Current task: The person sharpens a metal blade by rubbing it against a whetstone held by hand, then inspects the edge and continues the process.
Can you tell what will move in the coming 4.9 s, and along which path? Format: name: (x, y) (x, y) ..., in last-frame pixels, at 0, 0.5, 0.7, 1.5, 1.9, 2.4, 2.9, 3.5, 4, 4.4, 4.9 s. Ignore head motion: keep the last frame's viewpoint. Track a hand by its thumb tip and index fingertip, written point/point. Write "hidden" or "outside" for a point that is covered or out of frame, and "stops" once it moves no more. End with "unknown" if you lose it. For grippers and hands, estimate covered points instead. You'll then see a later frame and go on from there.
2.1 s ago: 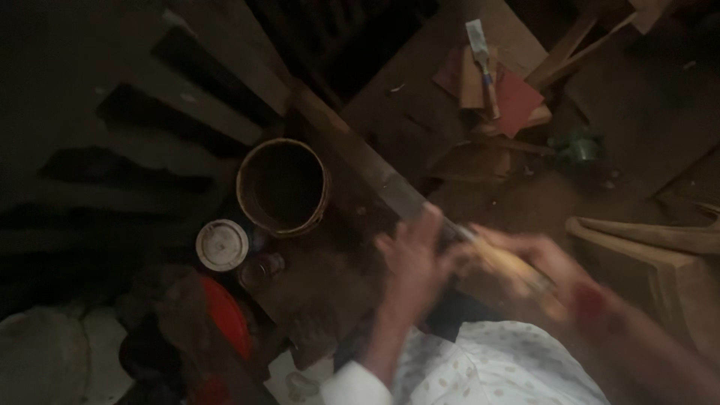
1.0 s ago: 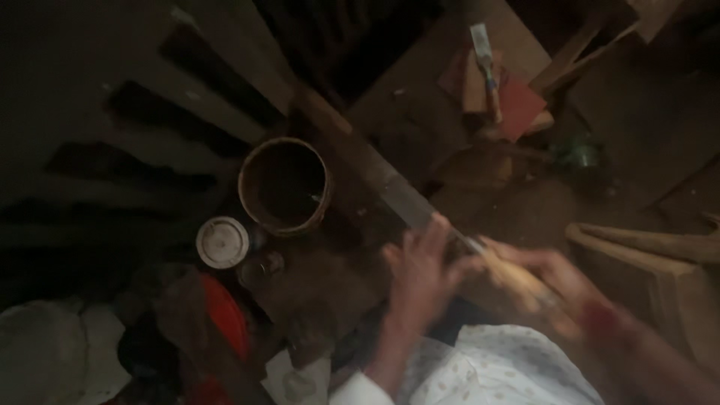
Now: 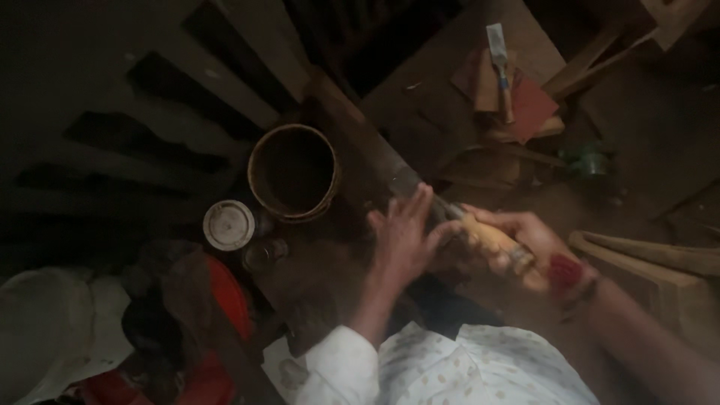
narrow chisel with wooden handle: (464, 218) (459, 212) (501, 268) (471, 215) (490, 261) (490, 269) (488, 280) (484, 273) (486, 278) (463, 239) (423, 211)
left hand: (462, 229)/(431, 191) (456, 220)/(426, 181) (491, 270)/(456, 225) (464, 227)/(435, 188) (480, 266)/(443, 224) (477, 272)/(439, 228) (475, 281)/(436, 236) (471, 276)/(435, 233) (473, 279)/(434, 234) (456, 251)/(421, 211) (416, 212)/(379, 168)
right hand: (487, 220)/(465, 217) (483, 211)/(457, 208) (522, 261)/(496, 250) (491, 215)/(465, 210) (507, 253)/(483, 241) (505, 262)/(478, 251) (505, 271)/(482, 261) (498, 266)/(474, 258) (503, 268)/(478, 258) (486, 240)/(463, 243) (444, 203)/(422, 210)

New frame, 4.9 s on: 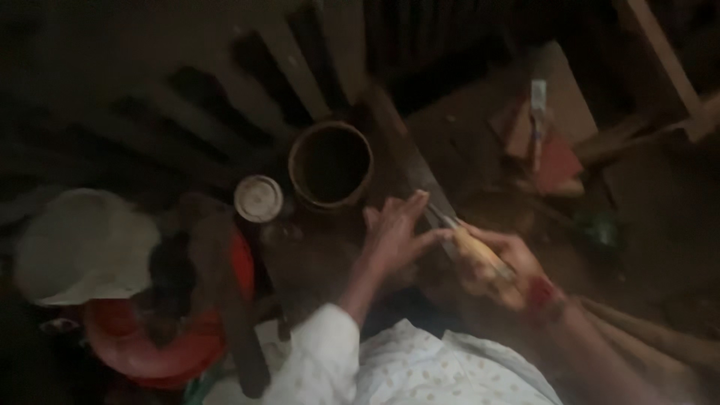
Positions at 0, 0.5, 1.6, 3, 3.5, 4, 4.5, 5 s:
narrow chisel with wooden handle: (456, 230) (526, 269) (534, 283) (537, 250) (539, 258) (535, 261) (534, 261) (530, 266)
left hand: (450, 229)/(423, 183) (487, 193)/(489, 187) (487, 190)/(494, 199) (518, 199)/(513, 172) (519, 187)/(518, 182) (503, 181)/(514, 189) (511, 184)/(525, 185) (516, 195)/(525, 179)
right hand: (476, 226)/(455, 228) (566, 285)/(516, 245) (573, 301)/(522, 255) (530, 284)/(545, 244) (528, 284)/(545, 255) (519, 290)/(541, 252) (514, 293)/(541, 248) (530, 299)/(526, 248)

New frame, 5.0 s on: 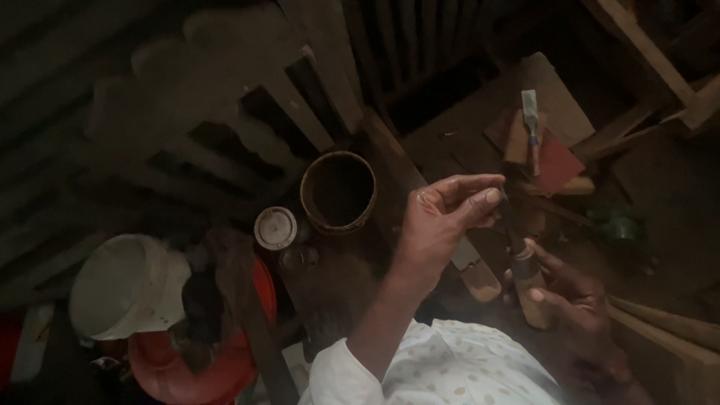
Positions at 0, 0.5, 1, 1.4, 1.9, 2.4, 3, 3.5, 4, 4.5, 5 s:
narrow chisel with wooden handle: (524, 262) (499, 261) (486, 254) (510, 268) (534, 282) (516, 268) (489, 235) (506, 261) (510, 265) (521, 287) (517, 276)
left hand: (494, 195)/(503, 179) (458, 188)/(462, 187) (462, 165)/(465, 172) (490, 170)/(495, 184) (513, 192)/(516, 201) (492, 185)/(492, 192) (356, 171)/(361, 178) (357, 177)/(353, 179) (493, 262)/(480, 230) (506, 290)/(483, 245) (509, 283)/(483, 239)
right hand: (534, 296)/(526, 247) (518, 287)/(485, 248) (501, 282)/(487, 242) (527, 300)/(510, 256) (550, 308)/(515, 268) (536, 292)/(504, 257) (509, 255)/(493, 229) (527, 283)/(522, 265) (534, 282)/(526, 270) (543, 298)/(539, 290) (535, 280)/(529, 274)

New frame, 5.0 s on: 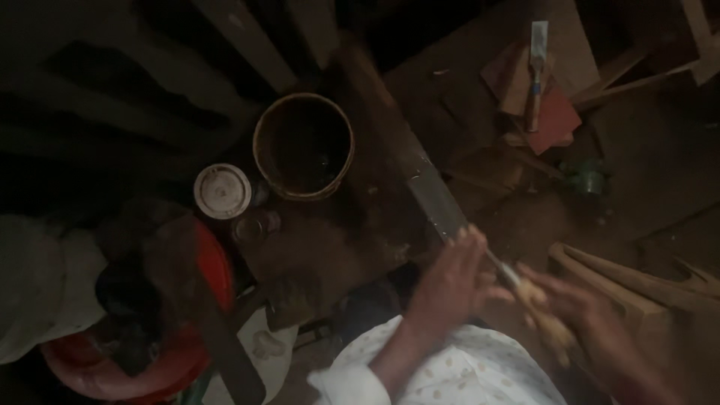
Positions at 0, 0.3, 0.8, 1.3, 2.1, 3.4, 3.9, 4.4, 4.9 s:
narrow chisel with wooden handle: (512, 278) (489, 232) (488, 229) (482, 221) (511, 282) (493, 235) (495, 240) (502, 262) (509, 272)
left hand: (504, 290)/(477, 232) (483, 251)/(460, 198) (483, 246)/(459, 194) (477, 240)/(453, 189) (506, 296)/(477, 238) (485, 251)/(459, 201) (491, 262)/(461, 208) (487, 267)/(469, 221) (499, 288)/(474, 236)
right hand: (533, 286)/(521, 271) (519, 247)/(502, 233) (523, 249)/(507, 231) (511, 239)/(494, 221) (535, 282)/(521, 267) (524, 248)/(507, 237) (522, 253)/(509, 242) (526, 263)/(513, 258) (528, 272)/(515, 262)

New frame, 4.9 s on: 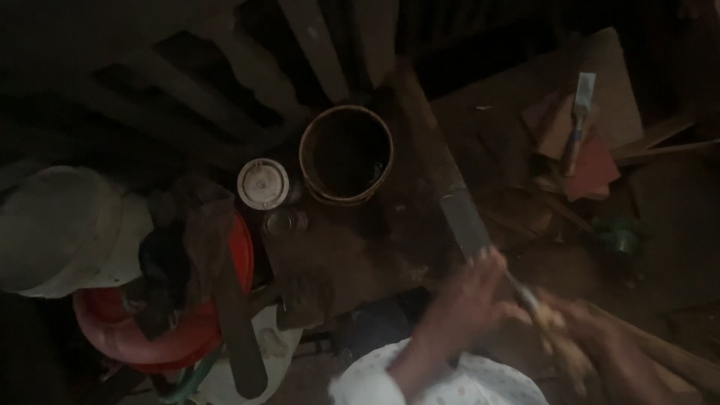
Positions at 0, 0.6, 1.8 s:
narrow chisel with wooden handle: (531, 301) (513, 260) (511, 242)
left hand: (519, 315)/(500, 261) (498, 277)/(489, 233) (501, 258)/(482, 207)
right hand: (551, 304)/(537, 294) (538, 275)/(522, 265) (541, 262)/(522, 249)

